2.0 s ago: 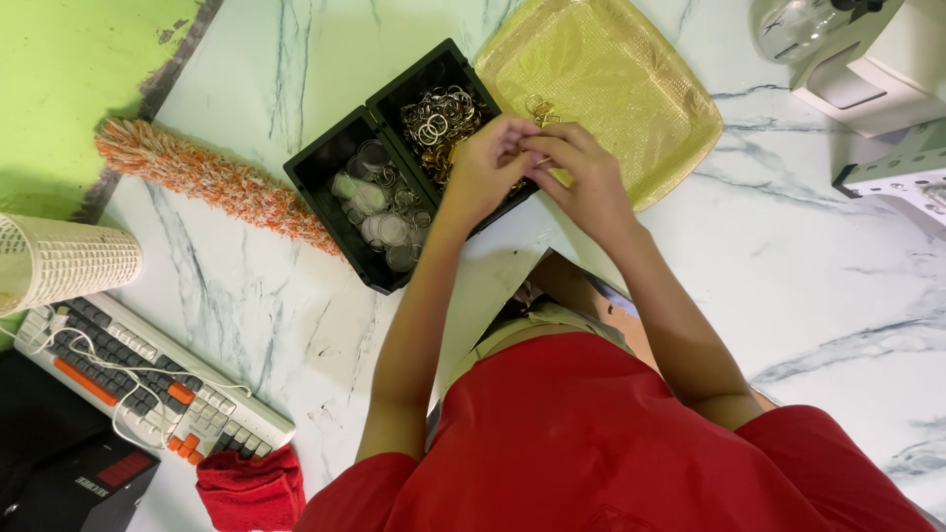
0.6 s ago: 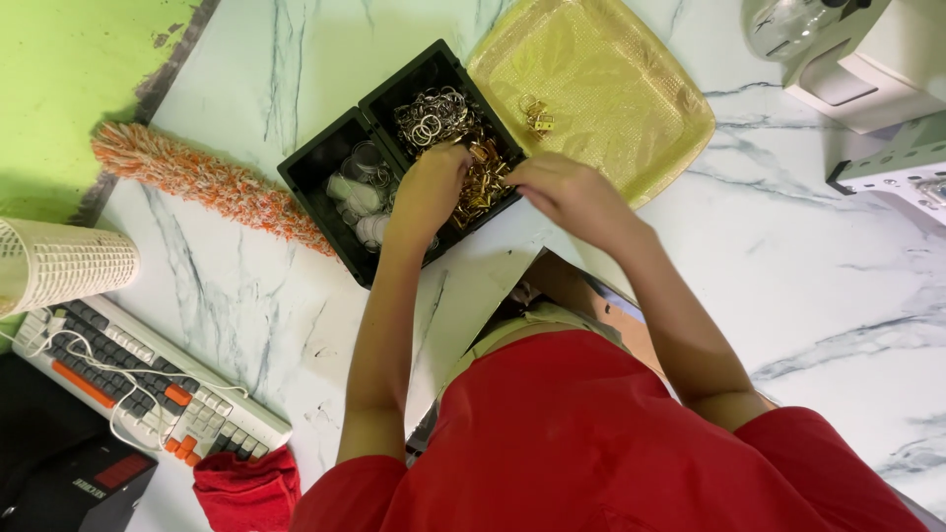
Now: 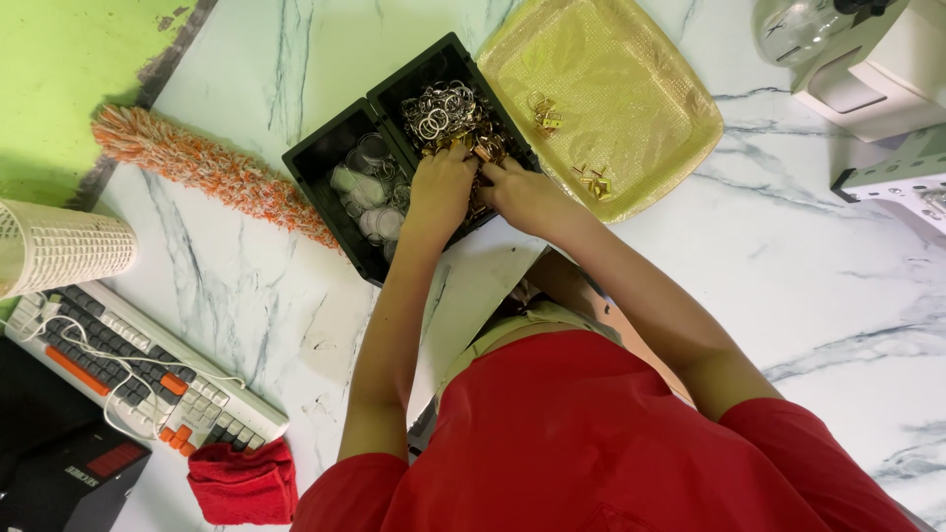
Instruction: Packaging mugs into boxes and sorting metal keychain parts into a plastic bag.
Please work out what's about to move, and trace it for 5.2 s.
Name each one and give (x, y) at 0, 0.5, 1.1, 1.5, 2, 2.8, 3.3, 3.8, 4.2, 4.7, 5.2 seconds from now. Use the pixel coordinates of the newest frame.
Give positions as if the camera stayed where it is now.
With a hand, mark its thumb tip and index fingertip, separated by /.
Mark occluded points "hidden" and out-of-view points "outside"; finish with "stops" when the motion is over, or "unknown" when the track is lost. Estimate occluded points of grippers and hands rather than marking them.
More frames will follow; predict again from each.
bunch of gold crimp clips: (594, 182) (594, 182) (594, 182) (620, 181) (627, 181) (609, 195) stops
bunch of gold keychain clasps: hidden hidden hidden hidden hidden hidden (451, 137) (540, 131) (605, 106) (613, 121) (605, 122)
left hand: (459, 180)/(470, 166) (455, 178)/(470, 166) (526, 172)/(531, 149) (603, 189)/(615, 169) (597, 184)/(615, 168) (440, 145)/(449, 129) (438, 125)/(445, 113) (507, 116)/(514, 95) (559, 88)/(562, 70) (569, 99)/(575, 95) (553, 121)/(563, 107)
right hand: (496, 202)/(487, 203) (493, 191)/(494, 196) (559, 167)/(556, 157) (623, 186)/(613, 168) (640, 176)/(630, 157) (477, 166)/(461, 148) (472, 158)/(457, 148) (525, 105)/(517, 95) (590, 85)/(590, 81) (604, 121)/(594, 96) (592, 151)/(589, 99)

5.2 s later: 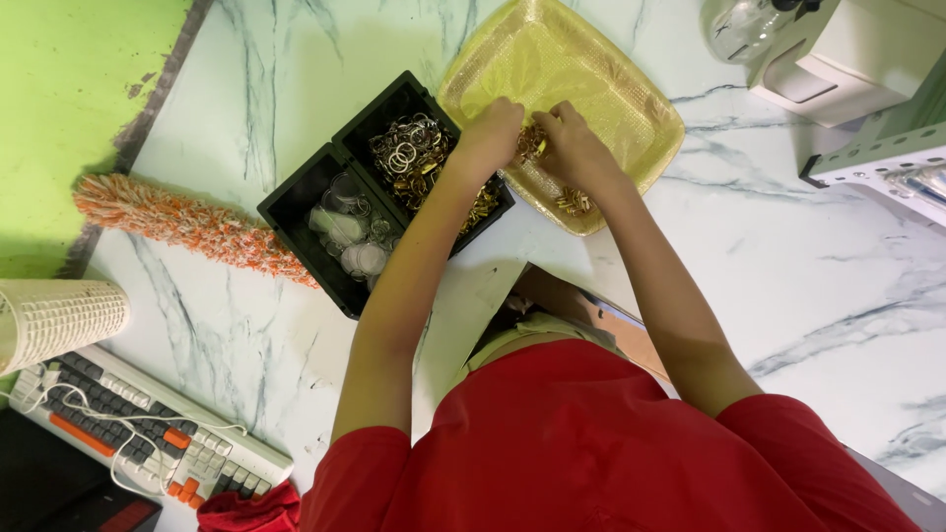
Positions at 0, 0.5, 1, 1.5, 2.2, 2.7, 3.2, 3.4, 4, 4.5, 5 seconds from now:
bunch of gold keychain clasps: (531, 140) (511, 153) (484, 170) stops
bunch of silver key rings: hidden (411, 128) (404, 134) (394, 132) (430, 119) (458, 108) (470, 110) (470, 110) hidden hidden (465, 118)
bunch of silver key rings: hidden hidden hidden hidden hidden hidden hidden hidden (419, 140) (431, 119) (476, 112)
left hand: (506, 139)/(515, 125) (408, 139)/(407, 124) (407, 135)/(401, 125) (375, 134)/(378, 116) (425, 127)/(414, 107) (438, 126)/(429, 103) (423, 134)/(424, 122) (404, 148)/(398, 130) (414, 150)/(417, 145) (422, 133)/(413, 116) (452, 137)/(451, 121)
right hand: (546, 164)/(536, 115) (465, 150)/(448, 109) (428, 145)/(409, 112) (421, 131)/(414, 131) (440, 121)/(435, 113) (461, 109)/(459, 104) (472, 108)/(470, 103) (471, 106)/(464, 95) (434, 124)/(421, 103) (432, 125)/(427, 107) (482, 115)/(471, 105)

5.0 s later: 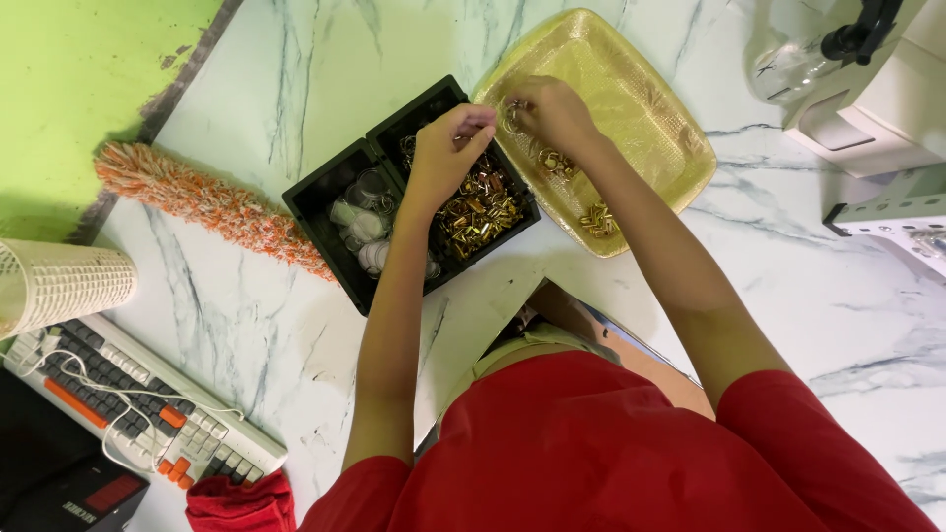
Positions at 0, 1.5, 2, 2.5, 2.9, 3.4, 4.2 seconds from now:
left hand: (491, 130)/(492, 114) (440, 122)/(442, 112) (443, 120)/(441, 107) (436, 166)/(434, 158) (438, 156)/(436, 153) (441, 137)/(440, 138) (461, 135)/(453, 117)
right hand: (520, 112)/(510, 102) (467, 143)/(451, 101) (459, 139)/(446, 104) (467, 173)/(471, 171) (468, 172)/(470, 170) (463, 131)/(468, 127) (468, 136)/(463, 120)

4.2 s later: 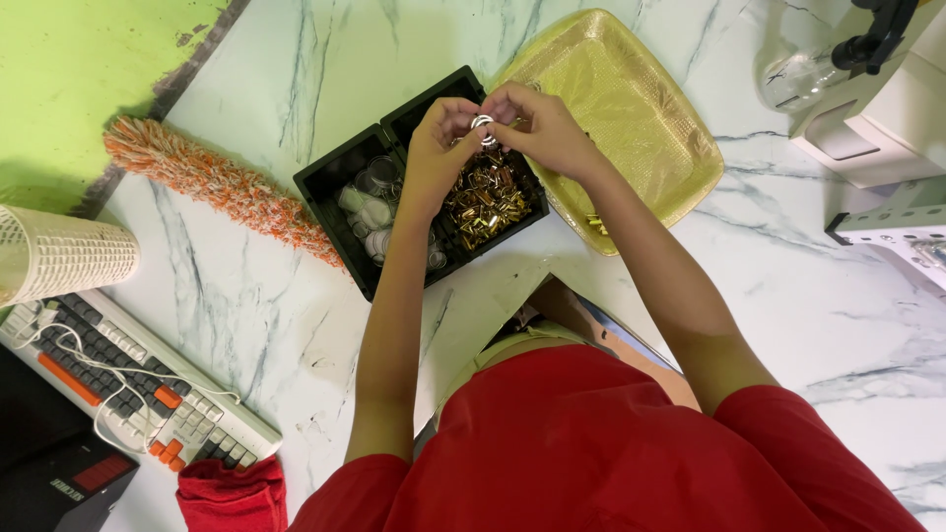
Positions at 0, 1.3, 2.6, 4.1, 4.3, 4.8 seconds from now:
bunch of silver key rings: (483, 129) (525, 93) hidden hidden hidden hidden
left hand: (483, 130)/(476, 111) (455, 129)/(463, 116) (441, 135)/(451, 126) (522, 83)/(533, 78) (521, 80)/(529, 79) (454, 128)/(453, 113)
right hand: (491, 131)/(486, 114) (526, 107)/(518, 81) (481, 137)/(473, 122) (546, 107)/(545, 87) (549, 110)/(539, 88) (470, 136)/(455, 105)

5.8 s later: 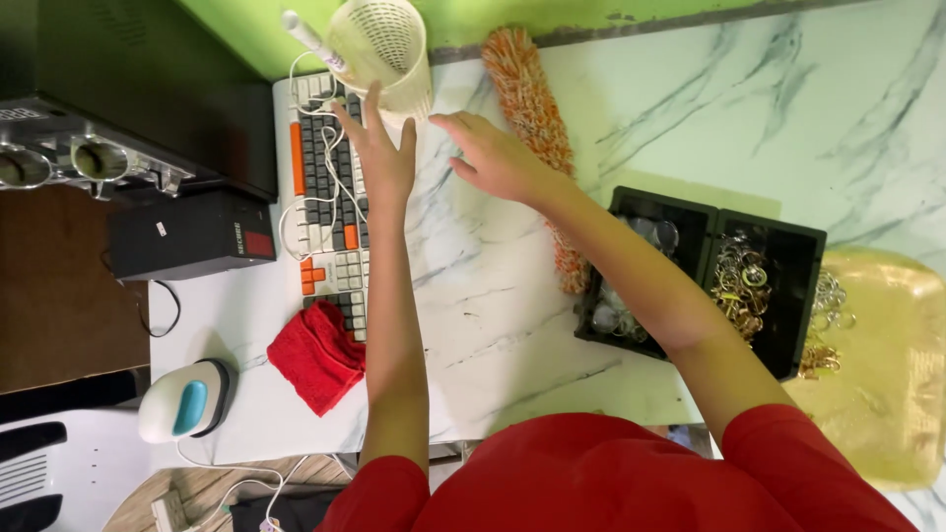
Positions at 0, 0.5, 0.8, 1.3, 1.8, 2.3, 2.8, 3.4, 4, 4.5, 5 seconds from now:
white perforated plastic basket: (383, 59) (486, 140) (497, 159) (503, 159) (528, 167) stops
small clear plastic bag: (362, 52) (362, 52) (497, 163) (518, 165) (541, 160) (711, 186) (800, 282) (872, 324) (912, 359) (921, 381) outside
left hand: (410, 121)/(369, 79) (460, 185)/(453, 170) (479, 217)/(475, 200) (498, 202)/(479, 167) (492, 177)/(487, 171) (639, 258)/(638, 238) (753, 284)/(754, 282) (854, 372)/(844, 370) outside/(918, 397) (915, 369)/(921, 356) outside
right hand: (450, 162)/(433, 118) (467, 152)/(452, 147) (513, 171)/(500, 166) (563, 138)/(567, 136) (609, 144)/(617, 134) (827, 178)/(824, 173) (902, 326)/outside (869, 401)/(897, 391) outside outside outside

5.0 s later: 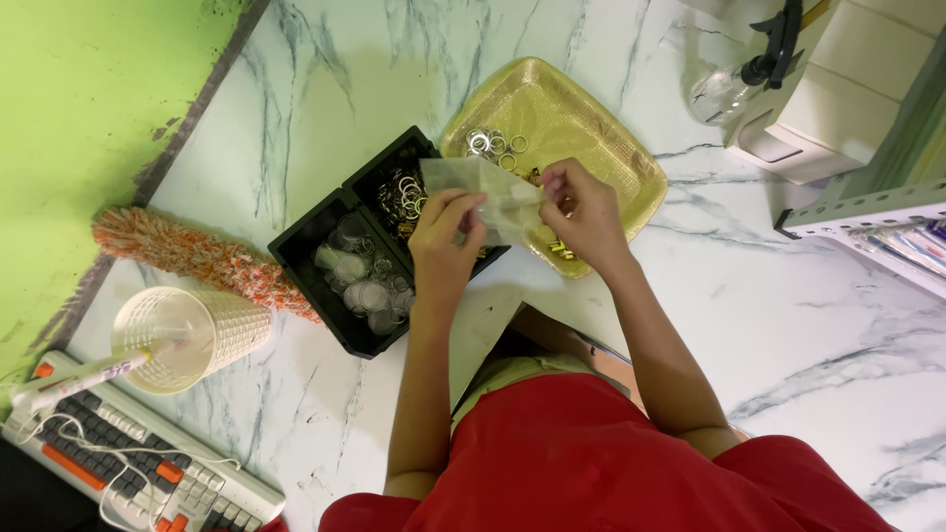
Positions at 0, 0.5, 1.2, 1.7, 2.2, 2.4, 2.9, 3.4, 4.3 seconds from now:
small clear plastic bag: (488, 199) (493, 216) (528, 254) (505, 233) (518, 244) (520, 239) (522, 232) (506, 236) (458, 263)
bunch of gold crimp clips: (563, 248) (563, 248) (563, 248) (563, 248) (563, 248) (563, 248) (563, 248) (563, 248) (463, 249)
bunch of gold keychain clasps: (538, 180) (538, 180) (538, 180) (538, 180) (520, 191) (528, 188) (533, 205) (498, 242) (462, 257)
left hand: (476, 215)/(479, 193) (500, 246)/(487, 160) (535, 286)/(508, 254) (518, 264)/(472, 234) (532, 278)/(508, 203) (534, 274)/(508, 197) (542, 263)/(493, 184) (525, 259)/(474, 193) (481, 269)/(430, 207)
right hand: (547, 200)/(546, 183) (519, 185)/(529, 189) (542, 218)/(554, 212) (557, 190)/(555, 193) (522, 207)/(516, 185) (531, 198)/(530, 189) (530, 220)/(530, 188) (549, 208)/(535, 189) (453, 258)/(446, 246)

